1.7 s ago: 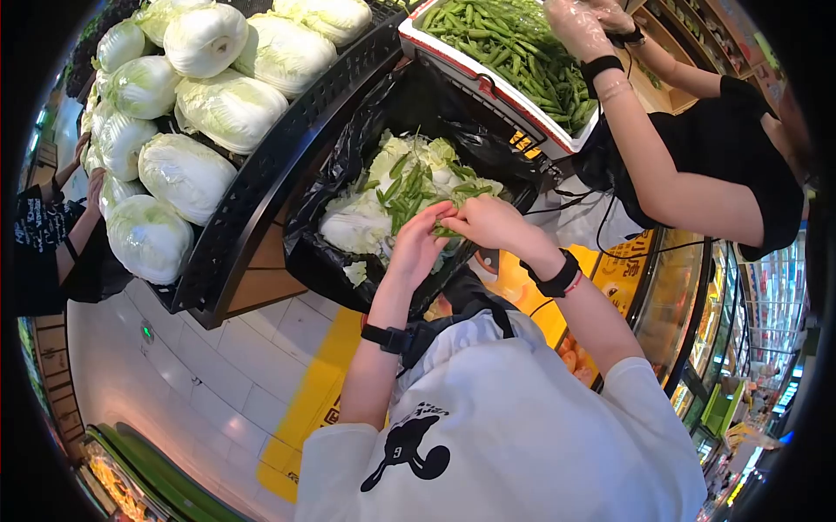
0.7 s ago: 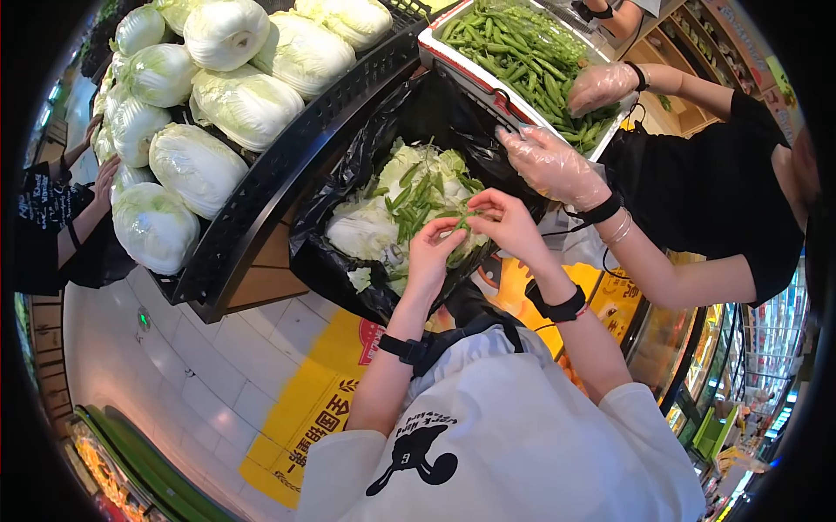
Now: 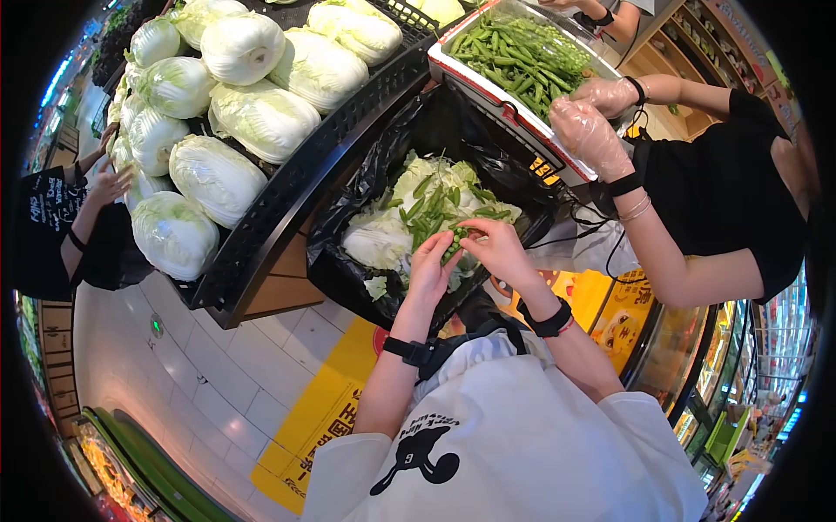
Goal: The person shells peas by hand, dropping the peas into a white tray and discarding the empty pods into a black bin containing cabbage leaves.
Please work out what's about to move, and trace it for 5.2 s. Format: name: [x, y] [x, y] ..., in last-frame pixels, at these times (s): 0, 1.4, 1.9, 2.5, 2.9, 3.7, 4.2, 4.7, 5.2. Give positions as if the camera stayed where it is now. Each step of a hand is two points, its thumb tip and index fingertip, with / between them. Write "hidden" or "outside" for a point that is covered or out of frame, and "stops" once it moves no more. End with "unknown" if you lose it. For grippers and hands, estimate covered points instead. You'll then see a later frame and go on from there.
green pea pod: [456, 238] [461, 234] [462, 236] [467, 235] [466, 240] [476, 228] hidden hidden hidden
handful of shelled peas: hidden hidden hidden hidden hidden hidden [413, 251] [424, 216] [487, 111]
left hand: [445, 235]/[449, 232] [457, 237]/[459, 230] [457, 242]/[463, 229] [460, 243]/[468, 227] [451, 240]/[469, 227] [455, 236]/[466, 223] [409, 229]/[419, 217] [406, 194]/[418, 183] [420, 197]/[433, 190]
right hand: [464, 242]/[461, 225] [466, 232]/[467, 228] [472, 230]/[472, 227] [481, 229]/[480, 223] [487, 227]/[488, 221] [497, 221]/[494, 212] [494, 219]/[490, 209] [446, 194]/[428, 198] [439, 202]/[421, 202]

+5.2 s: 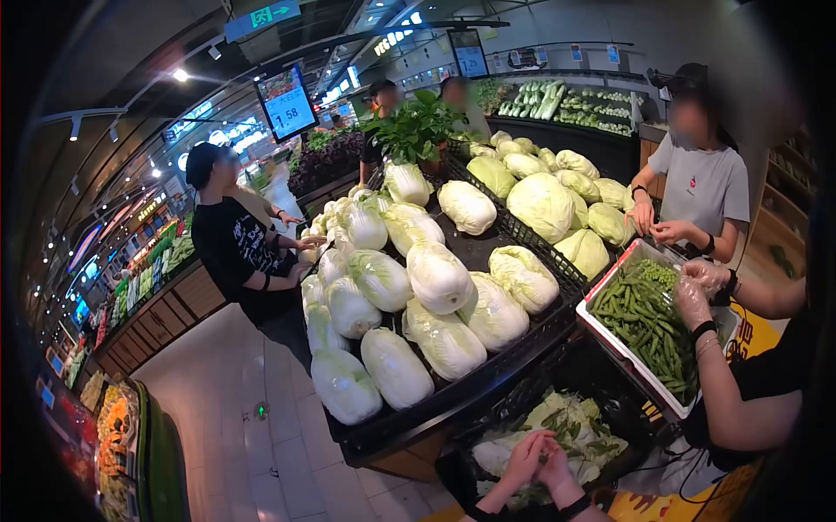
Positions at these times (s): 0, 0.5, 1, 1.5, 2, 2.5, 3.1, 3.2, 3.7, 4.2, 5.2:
handful of shelled peas: [604, 374] [649, 300] hidden hidden hidden hidden hidden hidden hidden hidden hidden
left hand: [538, 437]/[549, 433] [467, 465]/[473, 459] [476, 481]/[480, 476] [471, 487]/[475, 480] [474, 493]/[478, 487] [481, 493]/[487, 486] [496, 473]/[498, 456] [493, 474]/[498, 461] [496, 478]/[499, 465] [499, 474]/[503, 468] [504, 477]/[500, 480]
right hand: [555, 438]/[542, 436] [663, 289]/[653, 283] [677, 249]/[670, 252] [617, 326]/[617, 304] [626, 324]/[624, 308] [644, 330]/[647, 321] [524, 463]/[514, 461] [520, 468]/[509, 468] [508, 479]/[506, 480] [515, 478]/[516, 473] [518, 482]/[515, 483]

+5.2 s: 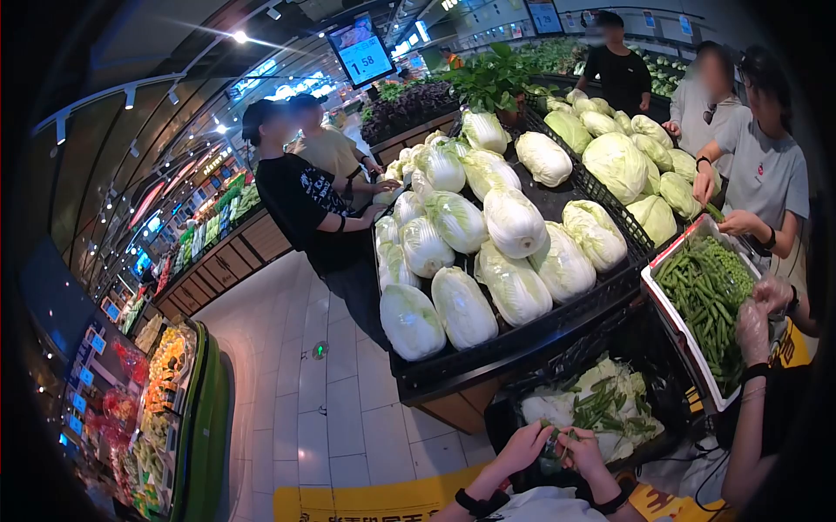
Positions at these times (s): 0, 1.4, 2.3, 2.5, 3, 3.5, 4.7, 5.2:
green pea pod: [555, 431] [551, 440] [565, 436] [568, 438] [587, 446] [584, 456] [592, 429] [595, 428]
left hand: [550, 429]/[545, 432] [542, 429]/[535, 434] [557, 430]/[563, 432] [556, 434]/[562, 434] [574, 449]/[577, 442] [571, 455]/[573, 455] [586, 432]/[586, 433] [587, 430]/[586, 431]
right hand: [561, 436]/[558, 438] [558, 442]/[552, 447] [576, 439]/[568, 442] [580, 442]/[573, 443] [590, 446]/[591, 441] [588, 457]/[587, 452] [591, 431]/[591, 425] [592, 428]/[593, 423]

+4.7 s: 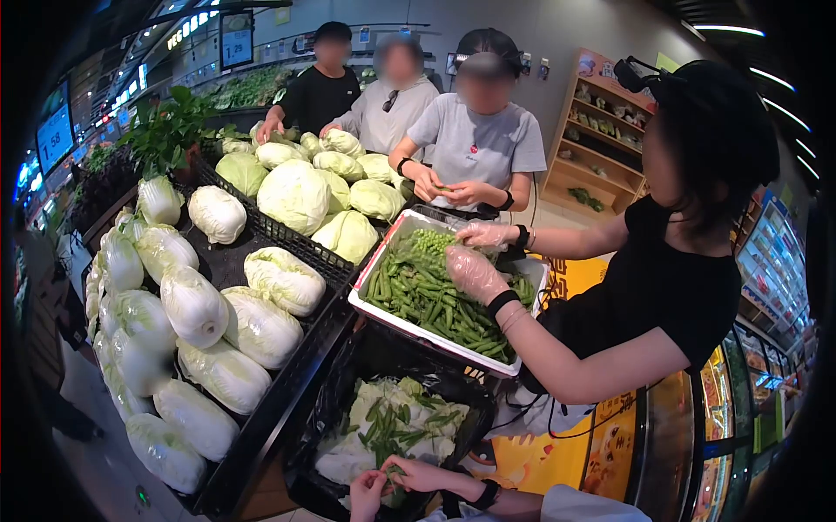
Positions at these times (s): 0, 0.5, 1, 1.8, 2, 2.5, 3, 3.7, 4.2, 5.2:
left hand: [387, 478]/[388, 476] [387, 474]/[387, 475] [387, 472]/[392, 477] [380, 475]/[380, 472] [384, 477]/[388, 475] [392, 483]/[393, 478] [397, 480]/[400, 482] [392, 475]/[396, 482] [395, 479]/[402, 486] [399, 468]/[406, 475]
right hand: [389, 476]/[386, 470] [388, 475]/[386, 469] [391, 474]/[388, 463] [386, 479]/[386, 472] [387, 482]/[388, 475] [393, 482]/[397, 476] [398, 481]/[399, 472] [396, 480]/[395, 475] [401, 478]/[400, 474] [404, 463]/[404, 467]

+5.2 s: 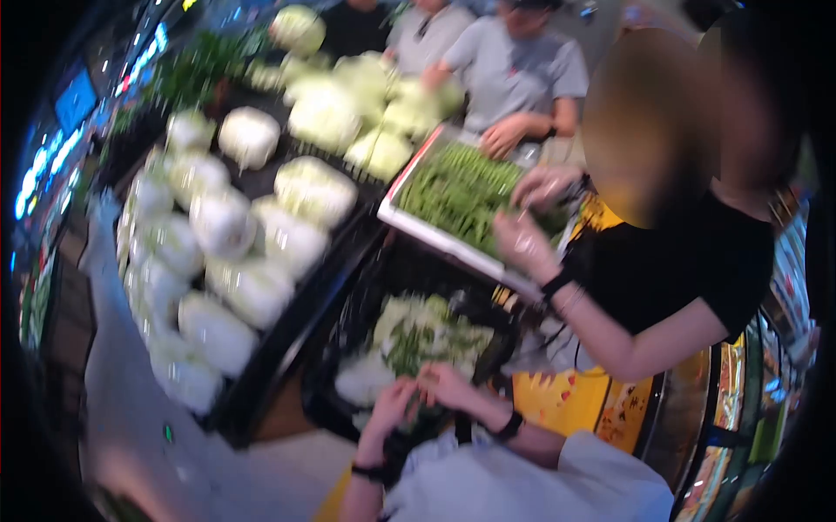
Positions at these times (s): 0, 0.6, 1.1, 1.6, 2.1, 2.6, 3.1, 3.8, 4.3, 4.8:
green pea pod: [418, 389] [416, 391] [430, 383] [423, 383] [437, 323] [456, 317] [454, 319] hidden hidden hidden
green pea pod: hidden hidden hidden hidden [460, 305] [477, 301] [477, 303] hidden hidden hidden
left hand: [414, 384]/[420, 393] [410, 383]/[422, 392] [426, 378]/[431, 388] [418, 378]/[425, 376] [429, 316]/[436, 316] [450, 320]/[458, 315] [447, 326]/[457, 322] [383, 283]/[392, 292] [421, 165]/[440, 159] [439, 146]/[459, 137]
right hand: [419, 378]/[419, 384] [419, 377]/[420, 380] [429, 372]/[431, 375] [419, 369]/[426, 363] [443, 307]/[452, 303] [461, 300]/[466, 299] [463, 304]/[467, 300] [451, 349]/[451, 344] [468, 345]/[460, 339] [481, 321]/[481, 324]

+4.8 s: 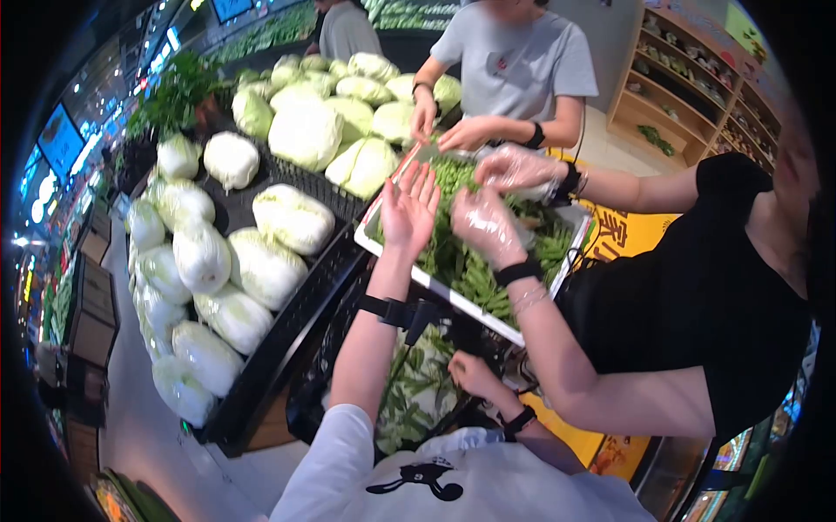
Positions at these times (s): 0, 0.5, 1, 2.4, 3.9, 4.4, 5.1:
green pea pod: hidden [414, 405] [367, 432] [351, 419] [362, 411] [367, 414] [371, 415]
left hand: [388, 180]/[418, 164] [380, 394]/[374, 367] [357, 434]/[360, 428] [335, 415]/[343, 418] [360, 424]/[345, 404] [377, 428]/[362, 411] [378, 428]/[362, 398]
right hand: [453, 366]/[454, 367] [405, 390]/[388, 380] [369, 436]/[379, 437] [350, 411]/[351, 422] [371, 416]/[379, 416] [364, 408]/[369, 402] [368, 407]/[373, 402]

